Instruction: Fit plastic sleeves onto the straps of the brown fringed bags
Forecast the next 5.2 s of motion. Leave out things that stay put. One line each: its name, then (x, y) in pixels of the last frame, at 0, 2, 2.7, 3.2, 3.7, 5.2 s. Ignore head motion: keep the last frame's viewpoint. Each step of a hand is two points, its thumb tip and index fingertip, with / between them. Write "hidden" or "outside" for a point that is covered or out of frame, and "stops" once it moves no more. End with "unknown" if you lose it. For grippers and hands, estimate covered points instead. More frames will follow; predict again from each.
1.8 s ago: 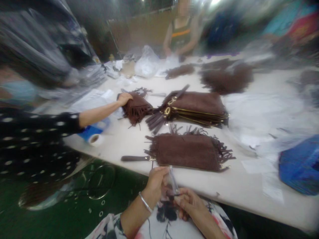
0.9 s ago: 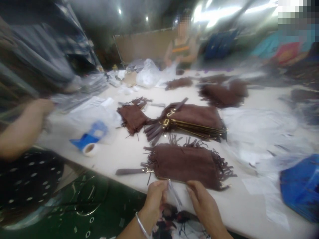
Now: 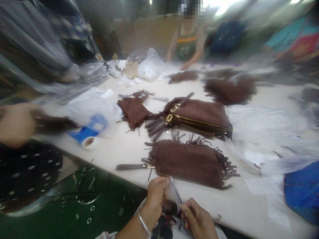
narrow strap in clear plastic sleeve: (176, 193) (174, 170) (174, 170) hidden hidden hidden
right hand: (182, 204)/(184, 217) (258, 172)/(249, 165) (262, 166)/(255, 163) (260, 165)/(261, 169) (276, 164)/(267, 166) (271, 169)/(264, 165)

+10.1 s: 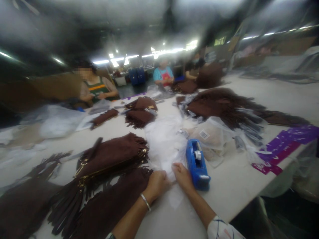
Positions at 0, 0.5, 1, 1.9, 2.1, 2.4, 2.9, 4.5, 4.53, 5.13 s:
small clear plastic sleeve: (170, 176) (166, 176) (135, 197) outside outside outside outside hidden hidden outside
left hand: (170, 183)/(167, 184) (160, 170)/(158, 178) (126, 202)/(124, 211) outside outside outside outside unknown
right hand: (174, 167)/(173, 165) (173, 170)/(172, 164) (149, 188)/(146, 176) outside outside outside outside unknown

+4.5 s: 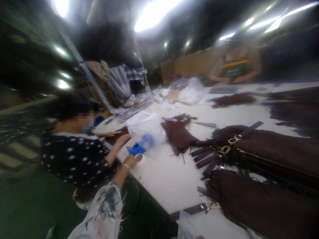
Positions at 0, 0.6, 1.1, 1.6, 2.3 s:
small clear plastic sleeve: hidden (189, 236) outside (163, 234) (167, 236)

